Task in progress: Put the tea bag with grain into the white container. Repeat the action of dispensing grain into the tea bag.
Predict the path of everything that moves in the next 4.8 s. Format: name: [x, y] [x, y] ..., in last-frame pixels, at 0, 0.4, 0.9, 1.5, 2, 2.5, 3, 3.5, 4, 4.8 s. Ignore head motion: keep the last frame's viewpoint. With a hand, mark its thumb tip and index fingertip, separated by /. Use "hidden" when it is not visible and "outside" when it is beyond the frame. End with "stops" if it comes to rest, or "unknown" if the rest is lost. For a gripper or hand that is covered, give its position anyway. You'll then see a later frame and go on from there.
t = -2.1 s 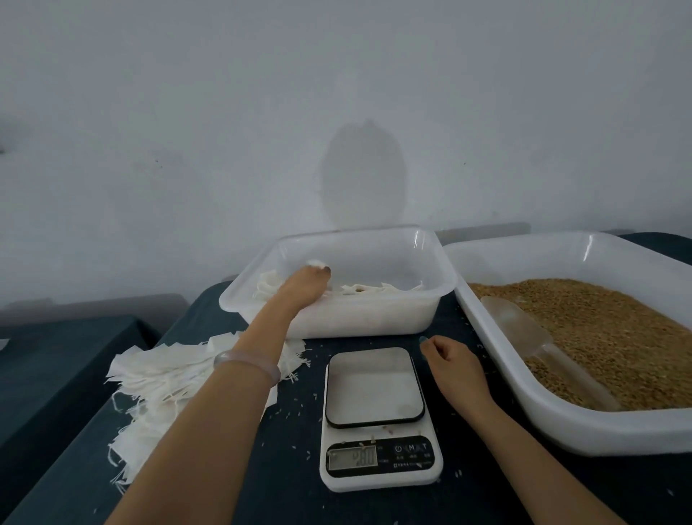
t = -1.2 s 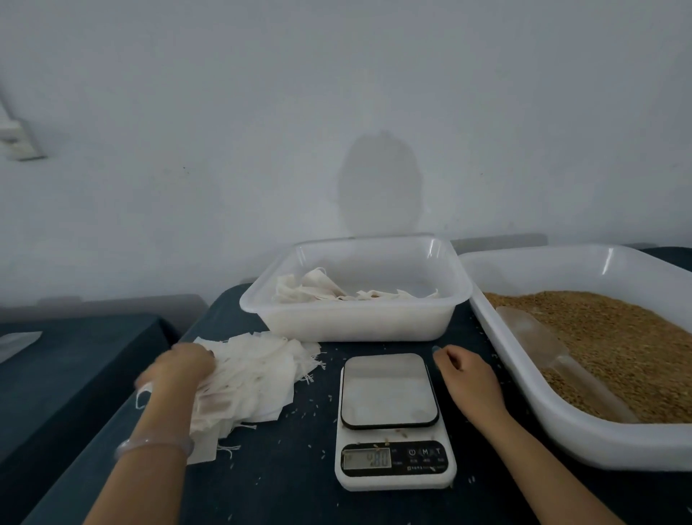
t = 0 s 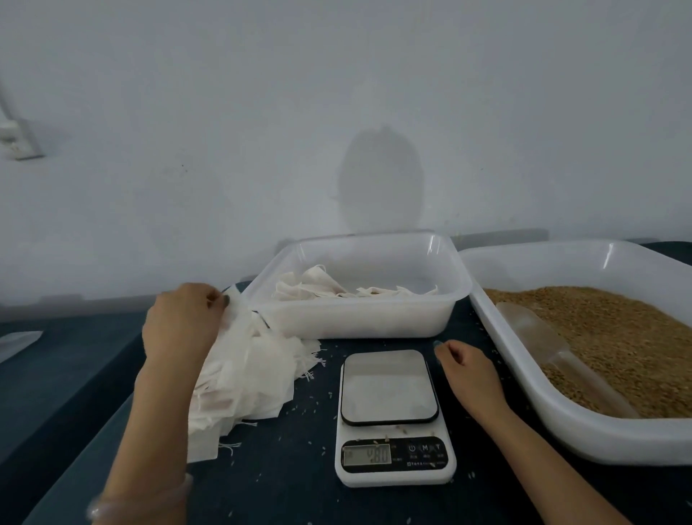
clear plastic scoop: [559, 353] [559, 353] [559, 353] [559, 353] [559, 353] [559, 353] [559, 353] [559, 353] [551, 336] [541, 313]
white drawstring tea bag: [230, 323] [362, 311] [392, 343] [403, 337] [406, 347] [391, 345] [394, 348] [390, 354] [376, 345] [375, 347]
left hand: [217, 294]/[216, 312] [337, 290]/[342, 295] [366, 318]/[372, 327] [405, 341]/[382, 309] [405, 347]/[403, 343] [385, 329]/[383, 324] [403, 359]/[392, 322] [401, 370]/[388, 337] [385, 354]/[375, 332] [383, 358]/[374, 333]
right hand: [434, 342]/[447, 371] [429, 328]/[411, 346] [421, 337]/[413, 331] [417, 338]/[435, 332] [418, 338]/[436, 340] [408, 347]/[408, 341] [407, 347]/[406, 331] [385, 374]/[400, 339] [441, 299]/[434, 286] [559, 322]/[565, 318]

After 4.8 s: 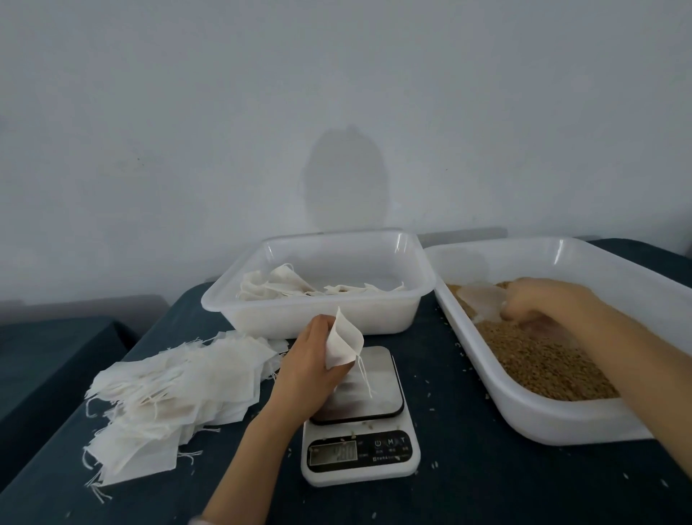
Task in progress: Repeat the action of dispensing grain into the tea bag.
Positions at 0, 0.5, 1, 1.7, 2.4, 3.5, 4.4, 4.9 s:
clear plastic scoop: [500, 306] [474, 297] [496, 300] [456, 275] [405, 287] [395, 287] [494, 295] [502, 318]
white drawstring tea bag: [342, 345] [345, 344] [342, 344] [335, 338] [333, 344] [339, 355] [319, 351] [329, 350]
left hand: [350, 356]/[341, 331] [354, 360]/[345, 333] [350, 354]/[342, 333] [349, 345]/[343, 329] [352, 352]/[341, 332] [360, 358]/[352, 332] [326, 325]/[332, 331] [350, 312]/[336, 332]
right hand: [515, 315]/[521, 311] [498, 318]/[484, 294] [498, 300]/[507, 308] [479, 275]/[458, 267] [425, 274]/[402, 271] [422, 268]/[390, 261] [501, 297]/[510, 311] [453, 302]/[467, 288]

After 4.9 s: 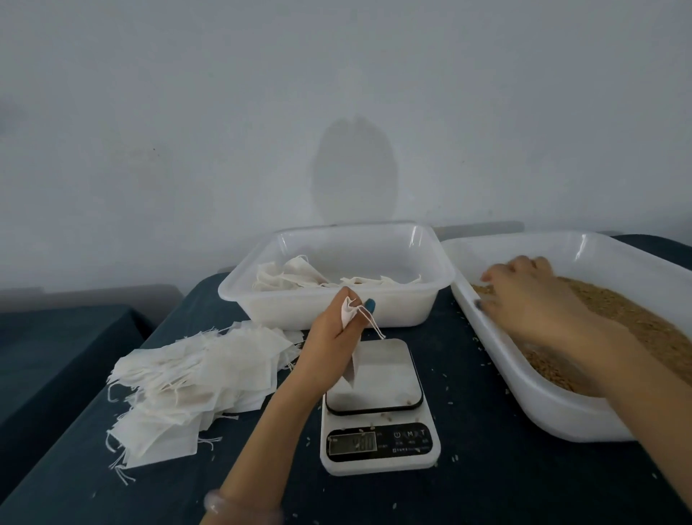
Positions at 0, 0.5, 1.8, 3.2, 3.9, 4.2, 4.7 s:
clear plastic scoop: [525, 312] [535, 337] stops
white drawstring tea bag: [350, 341] [369, 355] [378, 363] [327, 273] stops
white drawstring tea bag: hidden hidden hidden hidden [262, 352] [284, 324] [374, 350]
left hand: [370, 304]/[356, 324] [390, 332]/[376, 330] [390, 350]/[391, 324] [262, 280]/[252, 284] [258, 340]/[262, 349] [277, 299]/[277, 311] [377, 323]/[372, 330]
right hand: [474, 296]/[488, 282] [410, 327]/[402, 308] [429, 321]/[426, 331] [420, 329]/[422, 344] [419, 330]/[418, 342] [420, 328]/[420, 339] [395, 333]/[397, 321]

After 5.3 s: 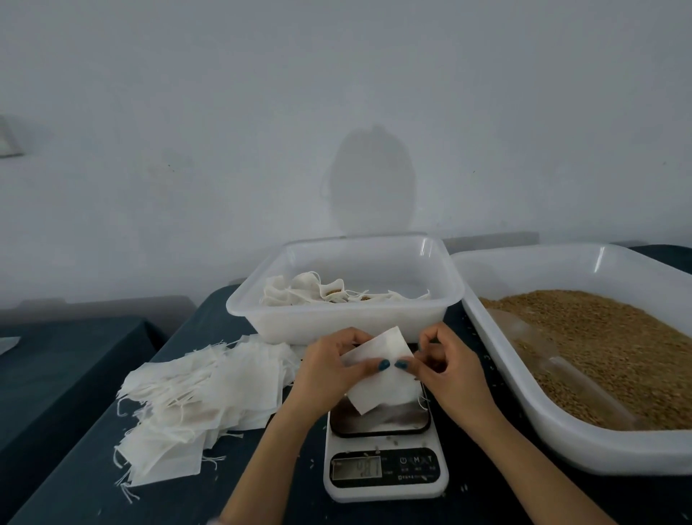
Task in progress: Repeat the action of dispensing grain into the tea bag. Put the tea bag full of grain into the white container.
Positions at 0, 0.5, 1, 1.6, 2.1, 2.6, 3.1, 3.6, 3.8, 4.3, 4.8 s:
clear plastic scoop: [548, 359] [548, 359] [548, 359] [548, 359] [548, 359] [548, 359] [548, 359] [548, 359] [551, 356] [541, 338] [578, 302]
white drawstring tea bag: [381, 370] [380, 361] [385, 358] [382, 361] [380, 367] [376, 366] [369, 360] [361, 356] [362, 356] [363, 360] [363, 362]
left hand: [387, 358]/[381, 344] [380, 349]/[376, 343] [393, 356]/[386, 338] [385, 375]/[386, 345] [385, 380]/[390, 355] [396, 380]/[395, 354] [391, 370]/[379, 354] [383, 363]/[371, 352] [385, 362]/[372, 351] [385, 367]/[372, 359] [384, 369]/[367, 365]
right hand: [397, 360]/[422, 354] [400, 359]/[404, 340] [391, 367]/[401, 355] [389, 368]/[396, 365] [374, 383]/[381, 367] [390, 367]/[382, 359] [411, 353]/[405, 339] [478, 297]/[484, 289] [542, 357]/[562, 343] [538, 335]/[559, 341] [587, 309]/[591, 315]

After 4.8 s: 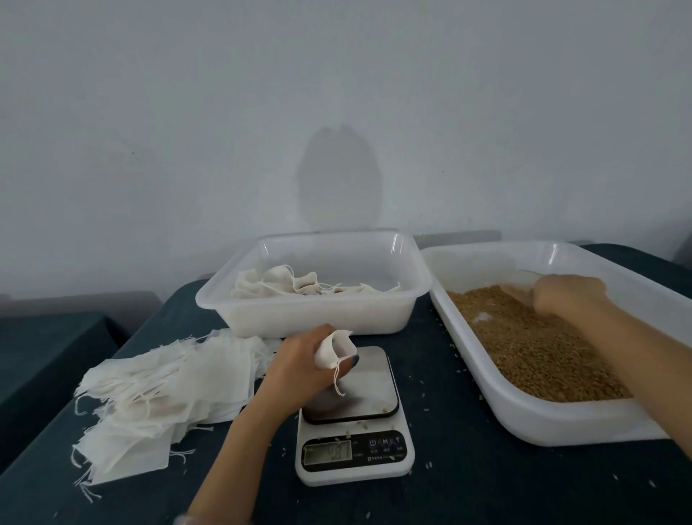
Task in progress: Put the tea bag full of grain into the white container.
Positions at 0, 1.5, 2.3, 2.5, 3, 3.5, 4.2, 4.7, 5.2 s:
clear plastic scoop: [532, 292] [431, 289] [391, 297] [384, 288] [388, 294] [441, 281] [500, 341] stops
white drawstring tea bag: [335, 351] [325, 339] [332, 345] [333, 343] [327, 340] [317, 350] [349, 355] [339, 361] [339, 362]
left hand: [355, 358]/[339, 354] [344, 344]/[333, 339] [357, 352]/[337, 333] [355, 351]/[339, 333] [345, 343]/[342, 329] [325, 324]/[344, 328] [336, 330]/[345, 324] [316, 322]/[318, 319] [290, 318]/[296, 329]
right hand: [540, 299]/[544, 305] [447, 286]/[436, 283] [399, 282]/[389, 272] [394, 276]/[383, 267] [402, 280]/[390, 269] [451, 280]/[447, 282] [479, 305]/[498, 314] [377, 322]/[382, 332] [395, 336]/[397, 350]

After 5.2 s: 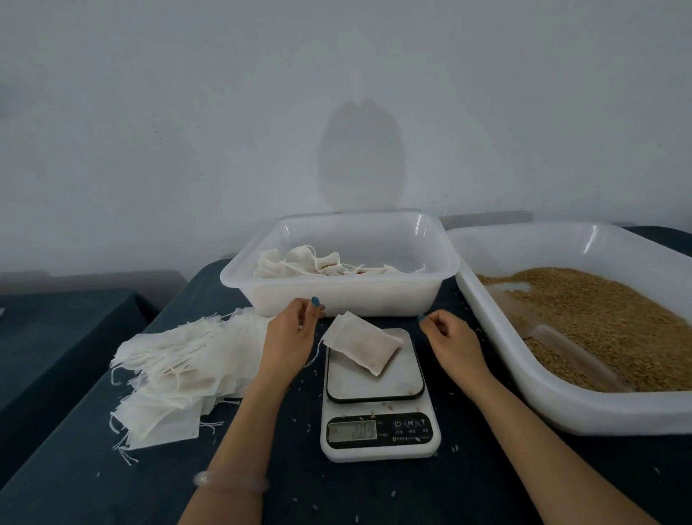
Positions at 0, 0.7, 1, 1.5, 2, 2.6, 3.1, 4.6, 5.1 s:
white drawstring tea bag: [362, 343] [368, 340] [389, 313] [368, 262] [357, 261] stops
white drawstring tea bag: hidden hidden hidden hidden hidden [254, 356] [308, 302] [370, 328] [365, 327]
left hand: [313, 298]/[319, 309] [350, 317]/[355, 303] [367, 291]/[394, 301] [353, 256]/[360, 256] [307, 243]/[307, 256] [255, 341]/[251, 341] [330, 286]/[301, 305] [382, 346]/[375, 322] [376, 340]/[366, 320]
right hand: [420, 318]/[421, 333] [417, 317]/[420, 333] [416, 319]/[421, 335] [414, 320]/[418, 335] [413, 320]/[418, 335] [414, 320]/[416, 335] [414, 318]/[416, 333] [376, 335]/[382, 336] [376, 331]/[397, 298]

